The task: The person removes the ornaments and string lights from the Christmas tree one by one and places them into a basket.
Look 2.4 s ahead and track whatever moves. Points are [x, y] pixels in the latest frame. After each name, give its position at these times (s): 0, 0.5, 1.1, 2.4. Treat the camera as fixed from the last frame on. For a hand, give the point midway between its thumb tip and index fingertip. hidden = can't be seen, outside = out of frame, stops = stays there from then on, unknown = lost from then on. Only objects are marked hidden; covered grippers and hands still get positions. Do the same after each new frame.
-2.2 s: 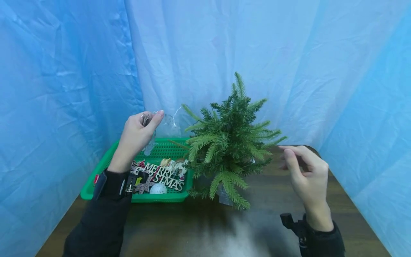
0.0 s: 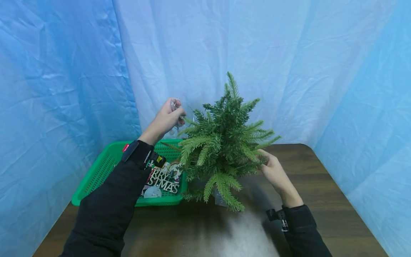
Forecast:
string lights with clear battery box: [176, 110] [169, 103] [168, 94] [188, 75]
left hand: [180, 109] [174, 101] [175, 95] [195, 78]
right hand: [257, 156] [250, 154] [252, 152] [270, 144]

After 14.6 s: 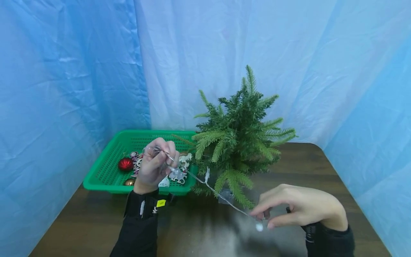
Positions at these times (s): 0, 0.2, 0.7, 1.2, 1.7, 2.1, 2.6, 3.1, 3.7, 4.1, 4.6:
string lights with clear battery box: [164, 156] [163, 154] [156, 148] [158, 149] [158, 150] [162, 150] [174, 152] [194, 175] [207, 187] [206, 189] [190, 179]
left hand: [165, 153] [162, 144] [151, 135] [149, 133] [150, 131] [160, 133] [183, 147] [206, 179] [218, 189] [217, 194] [204, 183]
right hand: [258, 221] [256, 222] [259, 218] [260, 208] [251, 199] [249, 197] [243, 194] [247, 188] [256, 201] [256, 199] [252, 212]

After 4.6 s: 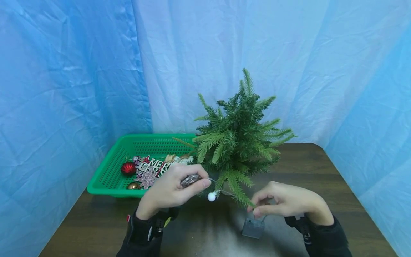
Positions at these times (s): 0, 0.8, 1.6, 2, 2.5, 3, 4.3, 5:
string lights with clear battery box: [191, 181] [179, 173] [177, 167] [185, 176] [193, 184] [197, 189] [176, 181] [120, 156]
left hand: [205, 184] [190, 177] [191, 173] [198, 183] [205, 191] [209, 195] [193, 183] [134, 146]
right hand: [253, 212] [245, 233] [246, 217] [228, 200] [233, 201] [233, 202] [229, 215] [199, 241]

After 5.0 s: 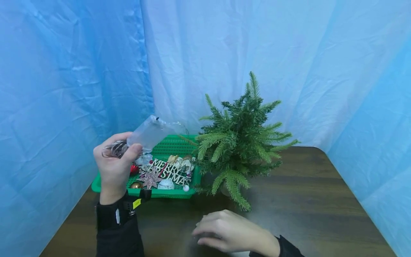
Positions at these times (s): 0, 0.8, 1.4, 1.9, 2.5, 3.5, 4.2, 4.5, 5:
string lights with clear battery box: [125, 146] [122, 144] [132, 144] [133, 143] [146, 154] [144, 175] [146, 177] stops
left hand: [138, 138] [130, 136] [139, 137] [141, 137] [153, 155] [148, 176] [147, 175] [150, 172] [155, 169]
right hand: [193, 236] [167, 200] [171, 195] [169, 195] unknown

